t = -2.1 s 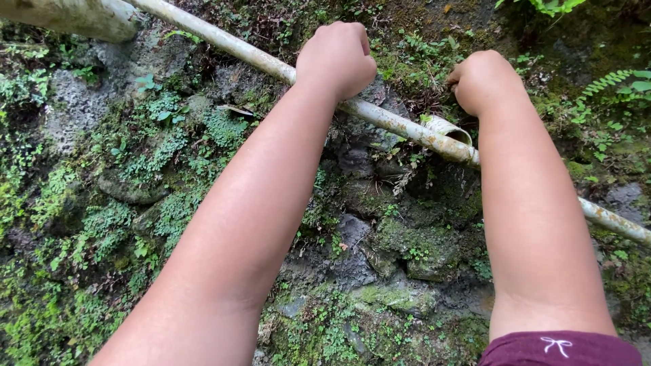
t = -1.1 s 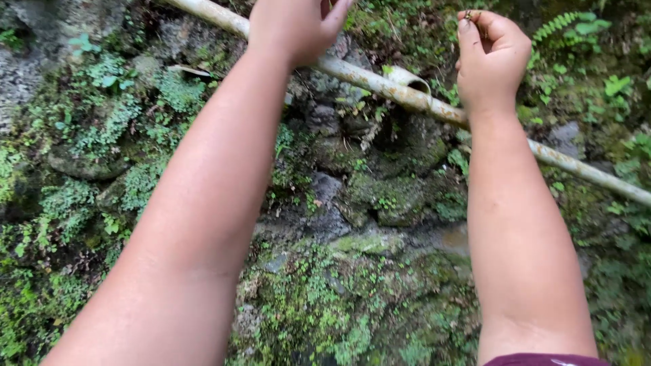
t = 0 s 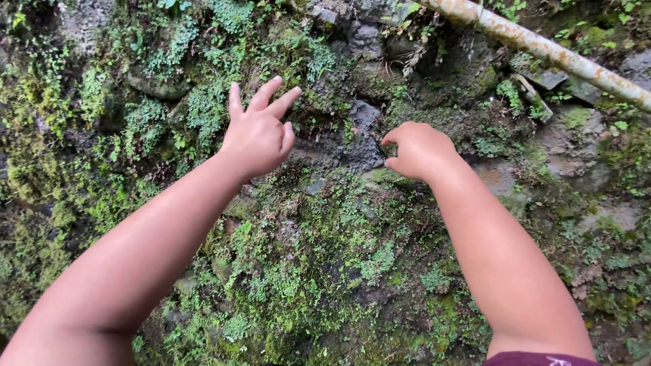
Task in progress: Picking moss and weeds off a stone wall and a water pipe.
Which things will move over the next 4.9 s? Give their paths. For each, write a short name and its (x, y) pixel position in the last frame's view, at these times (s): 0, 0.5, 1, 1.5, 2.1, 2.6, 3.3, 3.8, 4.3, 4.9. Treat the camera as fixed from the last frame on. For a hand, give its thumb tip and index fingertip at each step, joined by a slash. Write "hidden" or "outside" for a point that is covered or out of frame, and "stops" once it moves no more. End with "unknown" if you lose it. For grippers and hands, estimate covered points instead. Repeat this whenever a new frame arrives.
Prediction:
left hand: (289, 128)/(293, 98) (262, 149)/(248, 99) (271, 165)/(249, 117) (273, 170)/(250, 121) (266, 180)/(235, 130) (255, 181)/(223, 133) (266, 191)/(243, 154) (262, 203)/(240, 174) (241, 200)/(219, 174) (229, 204)/(208, 179)
right hand: (388, 165)/(384, 144) (342, 136)/(354, 121) (351, 126)/(354, 127) (333, 111)/(338, 95) (339, 133)/(339, 127) (339, 129)/(338, 127) (347, 129)/(343, 125) (326, 158)/(318, 153) (301, 133)/(298, 129) (296, 132)/(294, 128)

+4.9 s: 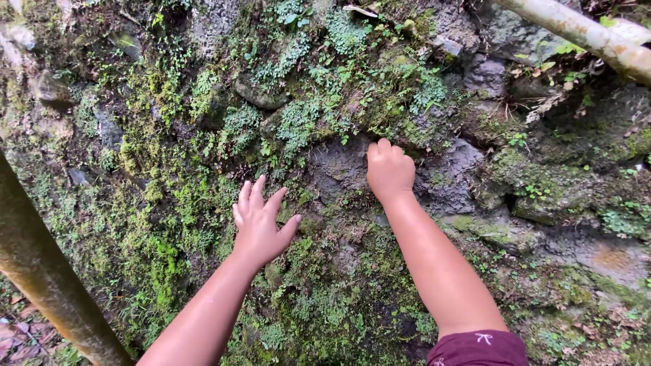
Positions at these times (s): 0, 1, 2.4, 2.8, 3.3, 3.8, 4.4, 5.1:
left hand: (298, 220)/(283, 190) (264, 210)/(245, 181) (224, 200)/(206, 174) (215, 211)/(195, 186) (208, 221)/(188, 197) (207, 225)/(187, 202) (220, 222)/(201, 197) (259, 216)/(243, 185)
right hand: (377, 158)/(376, 154) (327, 148)/(316, 143) (300, 128)/(291, 111) (312, 108)/(311, 109) (294, 110)/(300, 111) (312, 134)/(309, 130) (283, 176)/(269, 176) (406, 101)/(405, 94)

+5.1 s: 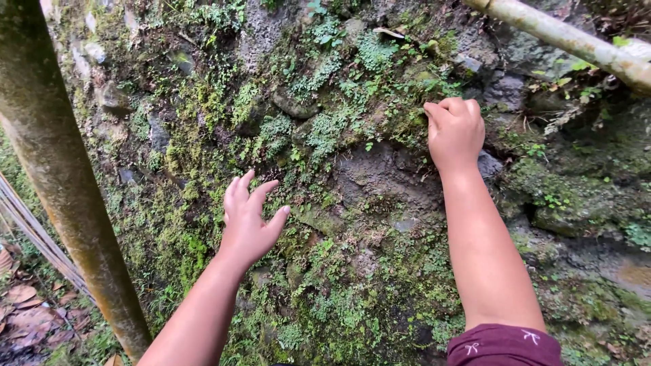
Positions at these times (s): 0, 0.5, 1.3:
right hand: (428, 112)/(427, 106) (411, 118)/(417, 106) (387, 112)/(390, 99)

